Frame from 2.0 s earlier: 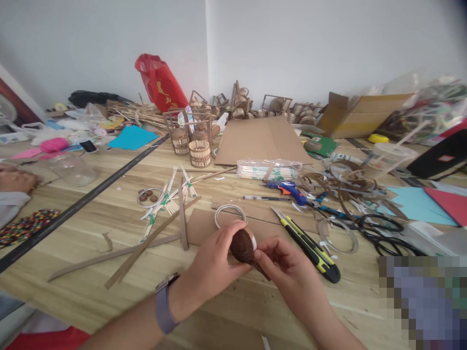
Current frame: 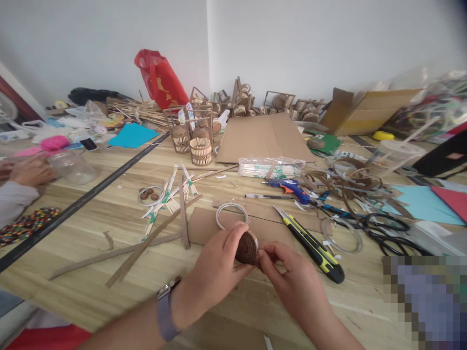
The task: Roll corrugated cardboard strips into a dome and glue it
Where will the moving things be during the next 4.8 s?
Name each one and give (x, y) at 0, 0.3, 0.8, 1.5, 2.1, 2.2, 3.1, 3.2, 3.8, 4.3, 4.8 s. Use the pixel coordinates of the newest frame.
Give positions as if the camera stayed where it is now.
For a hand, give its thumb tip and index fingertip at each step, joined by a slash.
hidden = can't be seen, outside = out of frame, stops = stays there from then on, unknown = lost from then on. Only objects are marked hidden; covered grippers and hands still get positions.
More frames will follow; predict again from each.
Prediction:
left hand: (246, 261)/(250, 227) (243, 256)/(246, 224) (242, 256)/(248, 226) (244, 260)/(251, 228) (244, 261)/(249, 228) (243, 263)/(250, 228) (258, 266)/(249, 226) (258, 269)/(251, 228) (260, 274)/(260, 230) (266, 278)/(259, 229) (252, 260)/(251, 226)
right hand: (260, 251)/(256, 262) (262, 251)/(256, 254) (262, 250)/(257, 257) (271, 249)/(270, 259) (264, 247)/(267, 257) (272, 240)/(275, 252) (268, 254)/(270, 264) (269, 252)/(269, 263) (266, 251)/(272, 264) (260, 251)/(270, 262) (257, 251)/(269, 260)

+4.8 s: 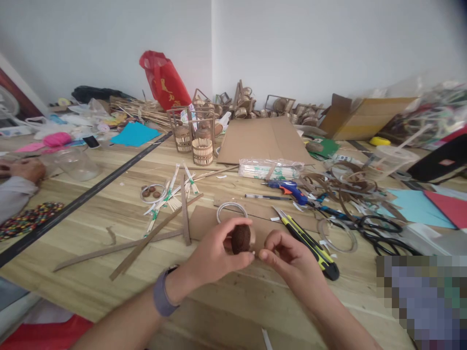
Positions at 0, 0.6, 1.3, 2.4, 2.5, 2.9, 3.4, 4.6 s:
coiled corrugated cardboard disc: (242, 238) (198, 221) (255, 249) (248, 255) (249, 255) (243, 258) (242, 259) (248, 259)
corrugated cardboard strip: (185, 209) (185, 209) (277, 234) (311, 258) (314, 258) (316, 257) (315, 258) (283, 247)
left hand: (251, 255)/(251, 224) (201, 228)/(200, 217) (257, 257)/(271, 236) (253, 266)/(270, 263) (253, 267)/(269, 266) (254, 270)/(267, 266) (259, 277)/(269, 254) (265, 294)/(258, 235)
right hand: (257, 247)/(268, 257) (257, 245)/(268, 259) (263, 274)/(247, 269) (268, 260)/(254, 243) (266, 263)/(251, 244) (264, 264)/(250, 250) (259, 270)/(249, 252) (268, 271)/(256, 264)

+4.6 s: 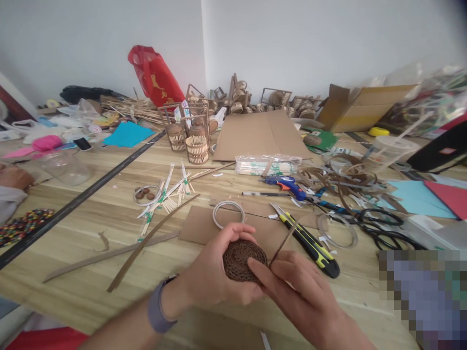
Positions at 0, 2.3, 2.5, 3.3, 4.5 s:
coiled corrugated cardboard disc: (244, 262) (244, 269) (244, 251) (229, 232) (243, 246)
corrugated cardboard strip: (281, 247) (273, 243) (280, 235) (258, 213) (280, 229)
left hand: (262, 300)/(254, 236) (246, 315)/(255, 236) (263, 285)/(251, 228) (249, 246)/(239, 223) (247, 252)/(246, 225)
right hand: (264, 274)/(252, 268) (264, 260)/(251, 266) (268, 258)/(252, 256) (302, 194)/(301, 191) (250, 249)/(262, 271)

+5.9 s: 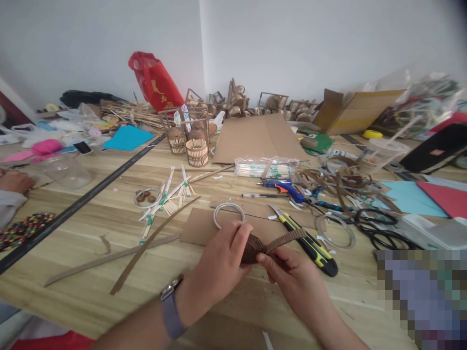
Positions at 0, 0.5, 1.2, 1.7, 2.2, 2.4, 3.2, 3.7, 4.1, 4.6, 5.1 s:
coiled corrugated cardboard disc: (250, 249) (248, 244) (226, 224) (228, 231) (248, 281) (248, 284) (248, 278) (251, 279) (247, 278) (248, 254) (249, 256)
corrugated cardboard strip: (281, 241) (283, 246) (251, 224) (256, 232) (289, 327) (285, 327) (289, 314) (292, 317) (293, 322) (290, 284) (292, 281)
roll of white double-sided tape: (229, 216) (229, 216) (229, 216) (241, 224) (252, 231) (254, 232) (249, 228) (249, 229) (235, 216) stops
left hand: (241, 255)/(254, 230) (245, 255)/(257, 229) (235, 231)/(234, 206) (239, 250)/(236, 210) (247, 327)/(263, 267) (247, 330)/(263, 268) (250, 312)/(258, 261) (252, 317)/(261, 263) (252, 316)/(262, 257) (257, 282)/(261, 236) (263, 282)/(261, 244)
right hand: (256, 251)/(268, 273) (255, 249)/(265, 275) (252, 250)/(246, 242) (238, 232)/(232, 224) (275, 238)/(269, 220) (280, 232)/(274, 219) (281, 234)/(268, 227) (279, 234)/(274, 238) (307, 219)/(304, 223) (274, 253)/(271, 254) (270, 254)/(266, 250)

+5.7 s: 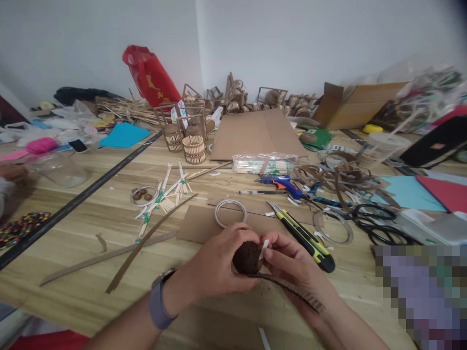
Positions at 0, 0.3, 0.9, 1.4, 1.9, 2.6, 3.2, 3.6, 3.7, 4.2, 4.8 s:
coiled corrugated cardboard disc: (247, 258) (249, 259) (247, 258) (248, 255) (247, 250) stops
corrugated cardboard strip: (291, 286) (294, 290) (291, 304) (295, 294) (282, 310) (289, 290) (285, 292) (283, 294) (284, 295) (284, 300) (285, 299)
left hand: (259, 284)/(259, 248) (261, 287)/(259, 246) (253, 288)/(254, 237) (253, 285)/(250, 229) (250, 272)/(263, 236) (242, 265)/(260, 239) (243, 269)/(258, 239) stops
right hand: (264, 250)/(264, 248) (263, 250)/(264, 248) (262, 250)/(256, 228) (260, 251)/(254, 244) (249, 262)/(245, 236) (261, 250)/(260, 254) (260, 253)/(257, 257) (259, 254)/(256, 258) (261, 253)/(257, 259) (263, 250)/(257, 255) (264, 248)/(257, 255)

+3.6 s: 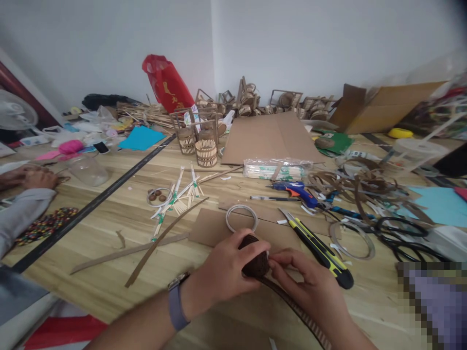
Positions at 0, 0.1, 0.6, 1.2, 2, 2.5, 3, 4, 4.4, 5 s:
coiled corrugated cardboard disc: (253, 257) (255, 256) (255, 257) (256, 255) (255, 255) (257, 255) (256, 256) (257, 257) (260, 263) (262, 265)
corrugated cardboard strip: (296, 306) (296, 307) (296, 313) (297, 311) (295, 309) (296, 310) (300, 310) (297, 312) (304, 315) (308, 320)
left hand: (256, 279)/(270, 247) (256, 280)/(270, 248) (255, 277)/(270, 247) (256, 277)/(270, 245) (258, 276)/(270, 246) (258, 276)/(271, 245) (258, 276)/(273, 247) (255, 275)/(272, 247) (257, 284)/(265, 240) (260, 287)/(268, 243)
right hand: (271, 263)/(267, 266) (273, 262)/(268, 267) (276, 259)/(269, 263) (277, 257)/(269, 263) (276, 259)/(269, 261) (276, 259)/(269, 263) (279, 257)/(272, 262) (278, 261)/(273, 268) (288, 255)/(286, 264) (303, 235)/(299, 235)

